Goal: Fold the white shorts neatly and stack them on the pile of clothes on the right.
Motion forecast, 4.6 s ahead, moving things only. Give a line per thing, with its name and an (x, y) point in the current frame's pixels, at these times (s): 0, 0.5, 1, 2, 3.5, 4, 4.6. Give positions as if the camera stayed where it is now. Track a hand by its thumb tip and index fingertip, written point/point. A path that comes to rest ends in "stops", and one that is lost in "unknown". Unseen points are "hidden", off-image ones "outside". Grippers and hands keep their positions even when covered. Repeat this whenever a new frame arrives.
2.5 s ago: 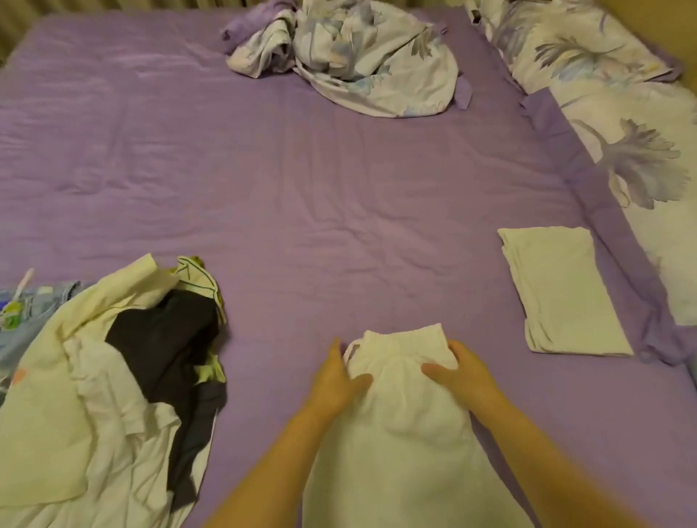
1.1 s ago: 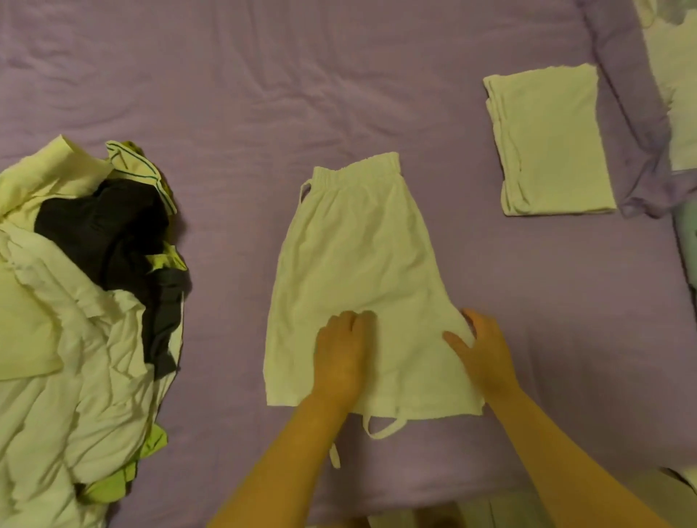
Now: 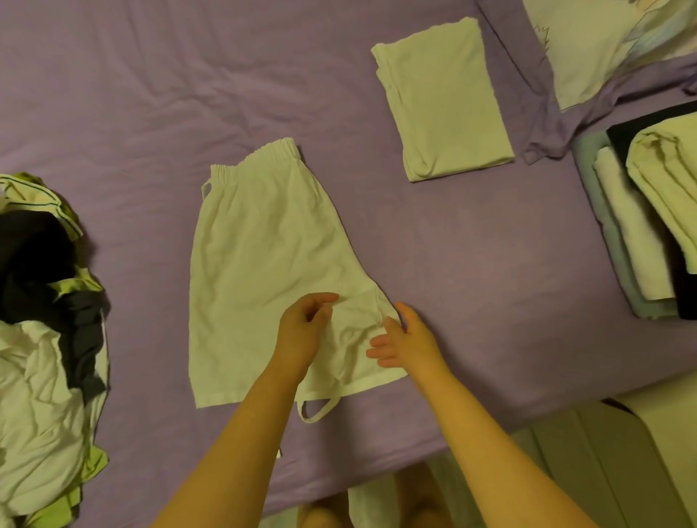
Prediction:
left hand: (327, 304)/(338, 296) (325, 325)/(320, 299) (253, 360)/(226, 339) (224, 359)/(226, 378) (295, 321)/(279, 283) (263, 250)/(253, 214) (247, 204)/(244, 194)
right hand: (384, 317)/(391, 299) (390, 310)/(398, 303) (391, 309)/(408, 282) (390, 324)/(408, 292) (328, 300)/(322, 285) (277, 220)/(275, 200) (285, 159)/(294, 153)

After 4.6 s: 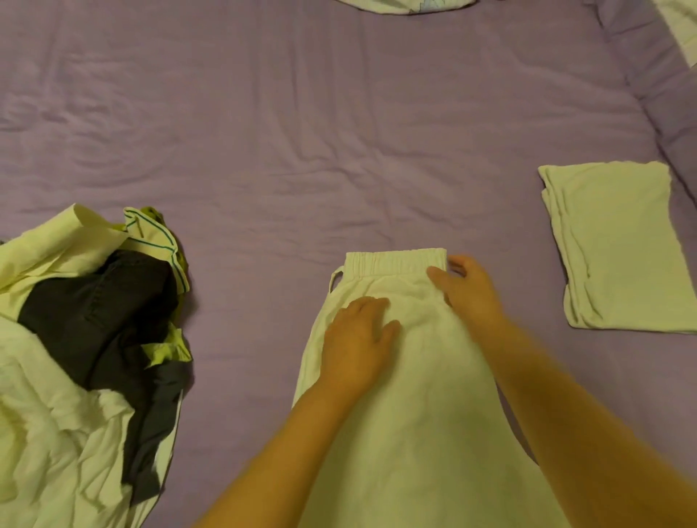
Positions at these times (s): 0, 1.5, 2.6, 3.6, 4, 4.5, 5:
white drawstring shorts: (412, 419) outside outside hidden hidden hidden hidden
left hand: (392, 314)/(382, 295) outside/(357, 489) (336, 453)/(285, 416) outside outside outside outside
right hand: (434, 266)/(441, 258) (477, 527)/(508, 474) (458, 474)/(519, 435) outside outside outside outside

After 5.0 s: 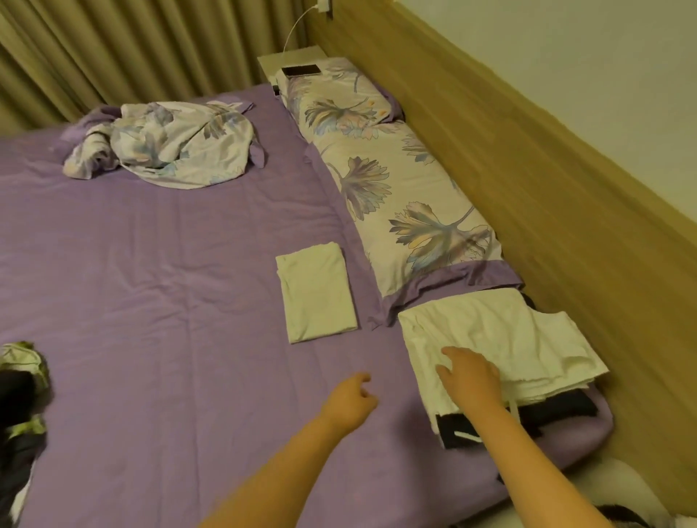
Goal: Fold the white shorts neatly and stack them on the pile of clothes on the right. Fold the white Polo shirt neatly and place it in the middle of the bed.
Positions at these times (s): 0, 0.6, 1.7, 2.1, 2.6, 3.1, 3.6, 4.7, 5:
white drawstring shorts: (485, 343) (420, 369) stops
left hand: (373, 395)/(367, 374) outside outside outside outside outside unknown
right hand: (439, 359)/(443, 344) (154, 503)/(164, 477) outside outside outside outside outside unknown

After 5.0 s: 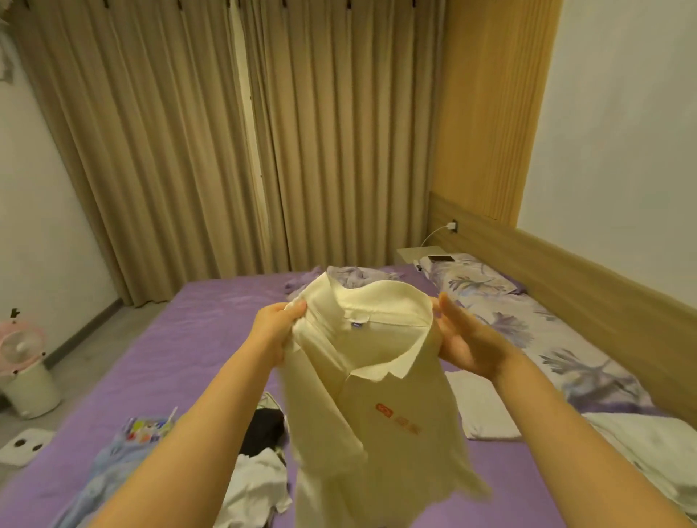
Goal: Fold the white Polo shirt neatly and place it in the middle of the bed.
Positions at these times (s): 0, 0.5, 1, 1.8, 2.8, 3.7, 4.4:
cream polo shirt with orange logo: (370, 419) (429, 426) (419, 391) (402, 350) (399, 472) (387, 460) (385, 434)
left hand: (305, 305)/(310, 316) (358, 361)/(355, 371) (341, 329)/(339, 336) (334, 279)/(334, 284) (336, 349)/(332, 343) (349, 412)/(348, 419) (346, 401)/(345, 402)
right hand: (425, 294)/(398, 293) (437, 349)/(453, 350) (445, 347)/(447, 355) (440, 268)/(432, 270) (452, 348)/(452, 344) (411, 411)/(412, 417) (419, 398)/(421, 404)

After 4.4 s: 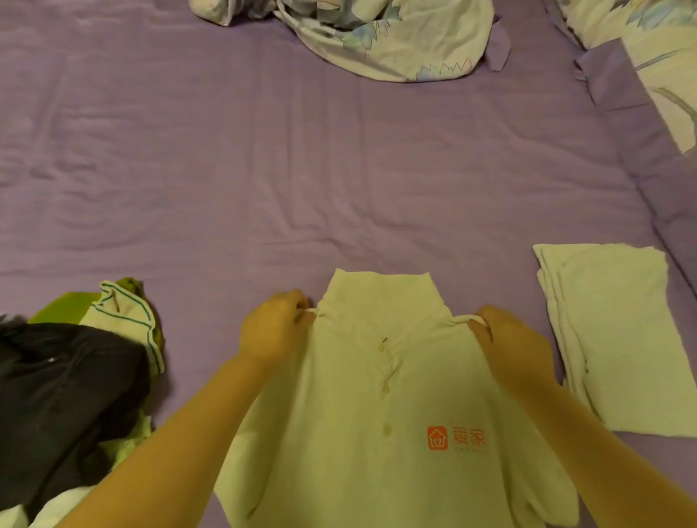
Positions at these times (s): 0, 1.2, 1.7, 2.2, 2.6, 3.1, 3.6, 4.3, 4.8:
cream polo shirt with orange logo: (387, 446) (370, 455) (366, 472) (371, 478) (386, 475) (394, 462) (393, 472) (386, 434) (383, 418)
left hand: (306, 308)/(303, 306) (215, 358)/(210, 363) (292, 411)/(299, 375) (434, 408)/(432, 362) (492, 365)/(489, 325) (507, 357)/(484, 314) (494, 380)/(480, 335) (355, 295)/(349, 265) (329, 277)/(334, 284)
right hand: (478, 321)/(479, 330) (272, 363)/(296, 340) (321, 382)/(309, 345) (537, 417)/(547, 384) (562, 416)/(564, 415) (595, 411)/(632, 429) (589, 416)/(591, 393) (436, 297)/(434, 279) (420, 269)/(422, 274)

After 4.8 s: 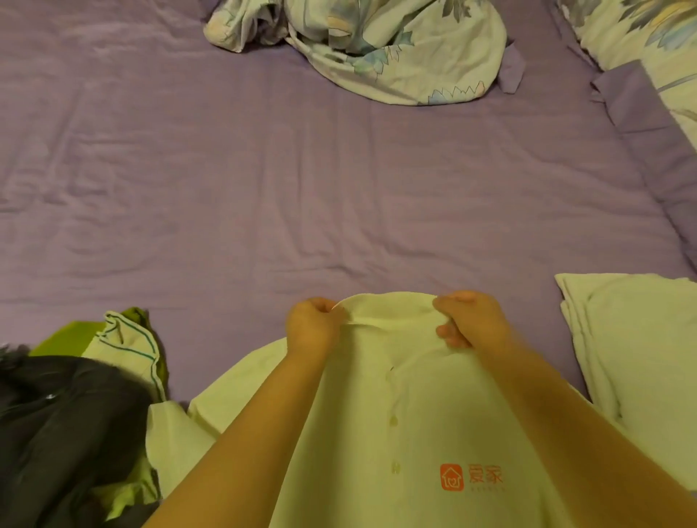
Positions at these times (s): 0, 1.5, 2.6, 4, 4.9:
cream polo shirt with orange logo: (397, 468) (391, 465) (402, 466) (397, 507) (394, 476)
left hand: (340, 309)/(344, 316) (325, 327)/(333, 327) (393, 298)/(387, 301) (351, 363)/(370, 356) (296, 346)/(280, 357)
right hand: (435, 301)/(438, 306) (359, 294)/(364, 307) (452, 322)/(449, 323) (403, 382)/(394, 363) (354, 334)/(340, 323)

